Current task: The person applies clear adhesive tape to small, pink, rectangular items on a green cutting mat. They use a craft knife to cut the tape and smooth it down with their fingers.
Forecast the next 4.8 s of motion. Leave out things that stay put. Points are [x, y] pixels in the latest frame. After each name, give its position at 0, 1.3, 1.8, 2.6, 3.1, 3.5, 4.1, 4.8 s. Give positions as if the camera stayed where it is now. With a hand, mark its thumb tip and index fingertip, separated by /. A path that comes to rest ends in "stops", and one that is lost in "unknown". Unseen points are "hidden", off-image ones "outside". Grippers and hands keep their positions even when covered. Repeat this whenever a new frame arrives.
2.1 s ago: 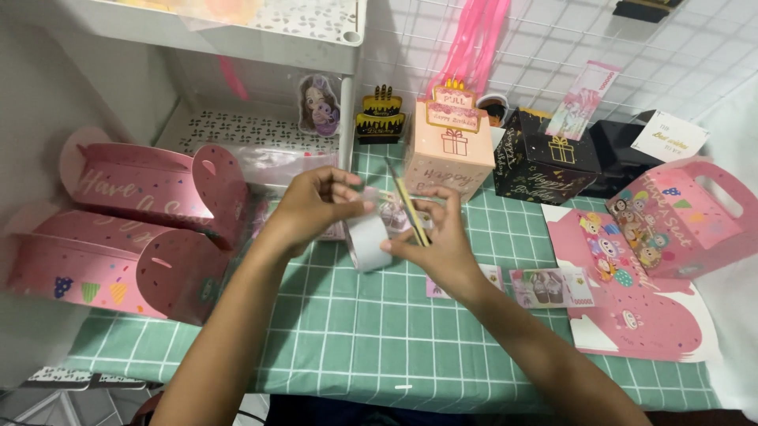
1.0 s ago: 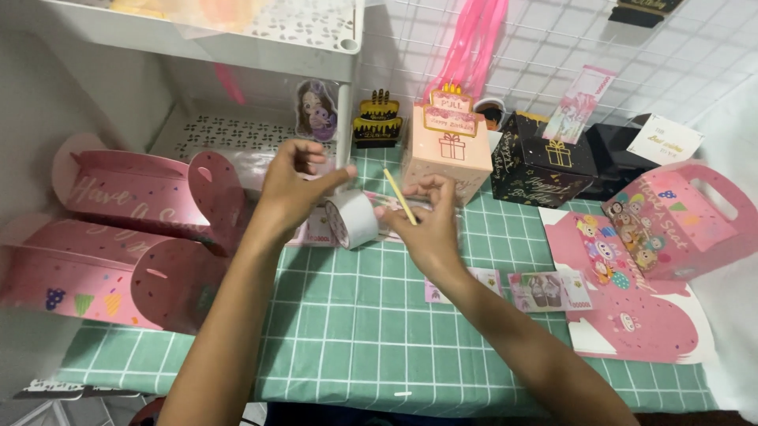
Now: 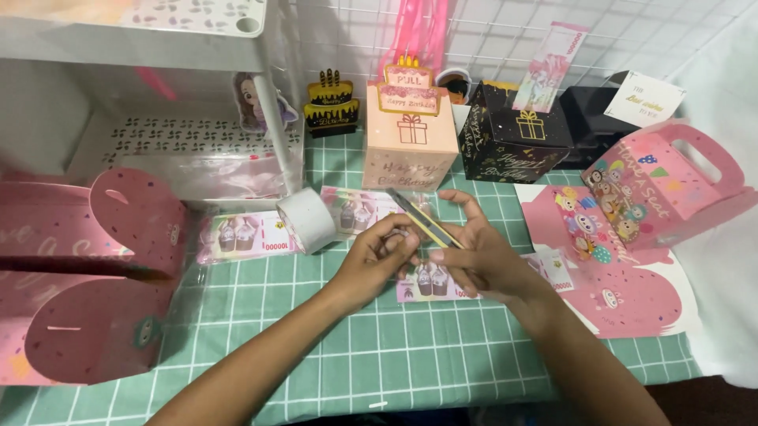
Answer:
yellow and black craft knife: [424, 220] [475, 217] [474, 208] stops
pink banknote in clear sleeve: [370, 209] [370, 209] [377, 220] [377, 218] [368, 284] [351, 279] [322, 275] [321, 269]
pink banknote in clear sleeve: [539, 272] [539, 272] [539, 272] [539, 272] [539, 272] [539, 272] [517, 268] [504, 260]
left hand: [415, 240]/[422, 228] [376, 249]/[385, 228] [386, 239]/[392, 232] [393, 235]/[399, 232] [395, 311]/[407, 302] [397, 310]/[394, 276] [372, 291]/[373, 269] [374, 286]/[376, 263]
right hand: [432, 258]/[442, 195] [479, 225]/[479, 190] [435, 250]/[440, 205] [447, 203]/[445, 202] [470, 244]/[467, 224] [429, 299]/[428, 263] [424, 288]/[424, 263] [414, 288]/[414, 258]

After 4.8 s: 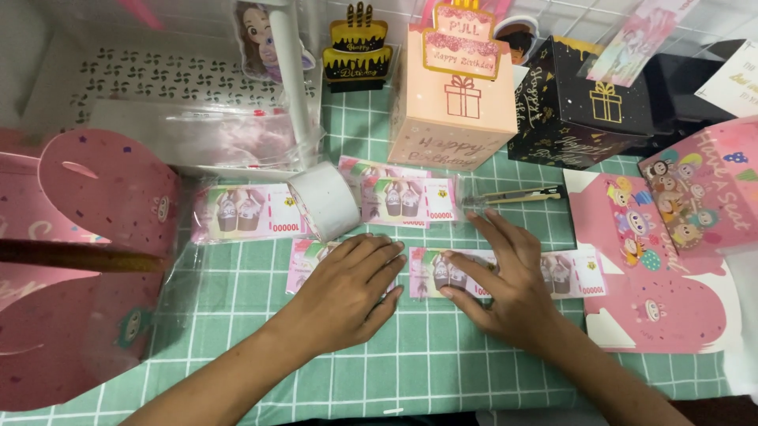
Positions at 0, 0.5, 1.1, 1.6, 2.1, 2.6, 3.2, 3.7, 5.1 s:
left hand: [403, 290]/[406, 262] [405, 289]/[407, 260] [411, 293]/[416, 249] [413, 294]/[415, 248] [414, 295]/[415, 249] [404, 290]/[411, 250] [401, 292]/[408, 252] [402, 293]/[409, 252] [396, 290]/[386, 266]
right hand: [443, 288]/[448, 255] [438, 289]/[444, 257] [441, 287]/[447, 256] [433, 286]/[441, 257] [430, 286]/[439, 258] [439, 288]/[446, 257] [432, 288]/[441, 260] [427, 291]/[433, 262] [431, 293]/[436, 264]

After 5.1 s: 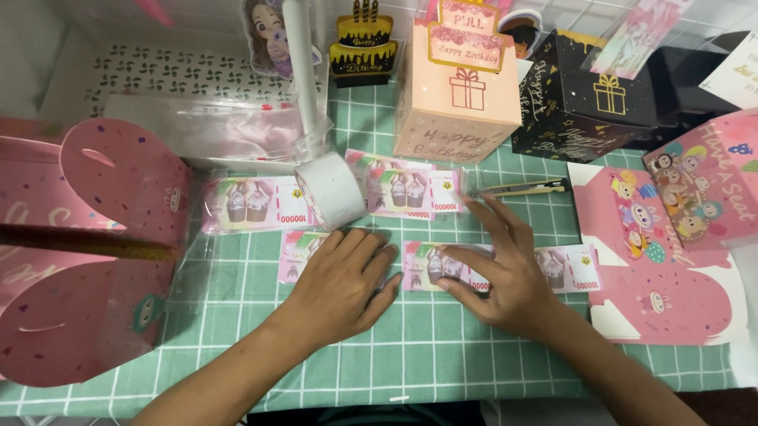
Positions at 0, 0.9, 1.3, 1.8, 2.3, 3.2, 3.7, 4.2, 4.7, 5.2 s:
pink banknote in clear sleeve: [456, 266] [457, 265] [457, 265] [451, 265] [446, 265] [445, 265] [452, 265] [452, 263] [444, 258] [441, 259]
pink banknote in clear sleeve: [557, 269] [559, 270] [559, 271] [555, 268] [548, 268] [550, 266] [558, 265] [554, 262] [547, 254] [545, 260]
left hand: [402, 278]/[392, 255] [408, 283]/[415, 243] [409, 286]/[413, 242] [411, 286]/[416, 241] [412, 288]/[416, 244] [401, 289]/[407, 260] [402, 274]/[396, 240] [403, 275]/[380, 227] [402, 276]/[390, 227] [402, 276]/[390, 227]
right hand: [436, 282]/[441, 253] [438, 278]/[442, 244] [432, 277]/[437, 249] [432, 276]/[435, 251] [423, 274]/[430, 249] [443, 270]/[455, 247] [443, 270]/[462, 247] [433, 270]/[448, 240] [426, 265]/[439, 235] [432, 268]/[458, 236]

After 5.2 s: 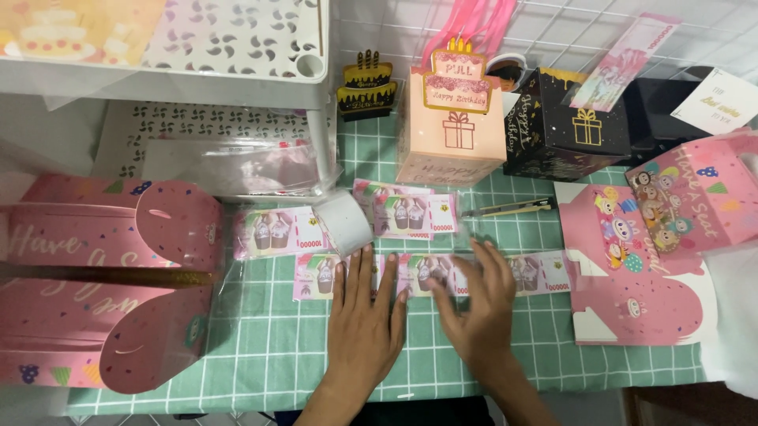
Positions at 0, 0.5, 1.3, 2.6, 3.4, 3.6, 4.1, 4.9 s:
left hand: [404, 296]/[393, 255] [430, 308]/[418, 275] [419, 314]/[419, 298] [404, 274]/[400, 267] [383, 300]/[391, 274] [387, 304]/[387, 274] [399, 322]/[407, 291] [403, 329]/[405, 292]
right hand: [430, 287]/[452, 259] [445, 302]/[469, 288] [427, 313]/[425, 311] [422, 274]/[435, 269] [432, 309]/[426, 280] [432, 311]/[425, 280] [437, 317]/[445, 279] [442, 329]/[453, 283]

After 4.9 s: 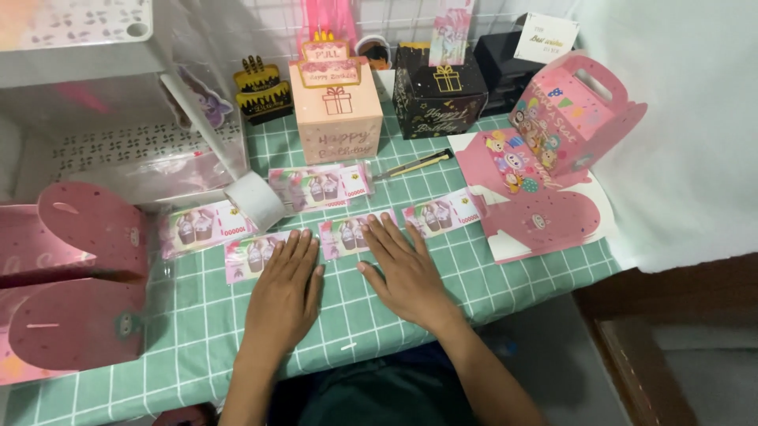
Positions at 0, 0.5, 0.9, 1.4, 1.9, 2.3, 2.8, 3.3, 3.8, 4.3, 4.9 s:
left hand: [320, 271]/[317, 240] [320, 271]/[316, 243] [321, 267]/[311, 236] [317, 256]/[312, 235] [312, 255]/[305, 232] [309, 255]/[301, 234] [303, 259]/[296, 241] stops
right hand: [359, 266]/[363, 227] [360, 263]/[396, 215] [369, 252]/[409, 205] [432, 226]/[428, 204] [428, 227]/[419, 208] [424, 226]/[421, 207] [409, 229]/[411, 215] [413, 230]/[404, 215] [412, 213]/[410, 213] [435, 226]/[429, 204] [438, 200]/[436, 203]

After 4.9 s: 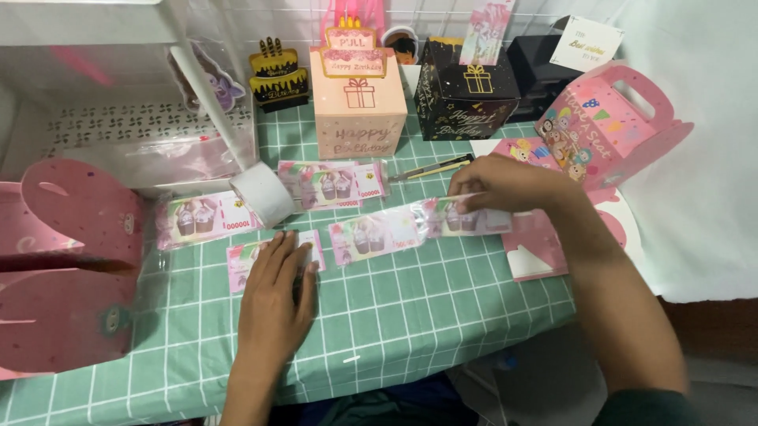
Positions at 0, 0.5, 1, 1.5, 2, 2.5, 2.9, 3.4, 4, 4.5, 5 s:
yellow and black craft knife: [432, 167] [432, 167] [432, 167] [432, 167] [432, 167] [426, 170] [431, 161] [428, 159] [321, 143] [286, 154] [296, 165]
pink banknote in clear sleeve: [276, 262] [370, 229] [377, 226] stops
pink banknote in clear sleeve: [375, 234] [457, 215] stops
pink banknote in clear sleeve: [468, 217] [549, 200] stops
left hand: [312, 269]/[308, 246] [314, 270]/[309, 248] [301, 268]/[303, 252] [241, 165]/[207, 155] [234, 156]/[213, 151] [237, 166]/[194, 141] [241, 173]/[206, 152] [246, 173]/[211, 150] [254, 182]/[228, 173] [252, 182]/[234, 166] [252, 184]/[237, 154]
right hand: [459, 210]/[456, 212] [542, 192]/[523, 186] [447, 167]/[443, 168] [347, 190]/[346, 187] [346, 187]/[347, 188] [449, 170]/[443, 166] [451, 163]/[448, 161] [450, 174]/[443, 183] [346, 152]/[335, 169] [319, 156]/[318, 175] [296, 176]/[282, 170]

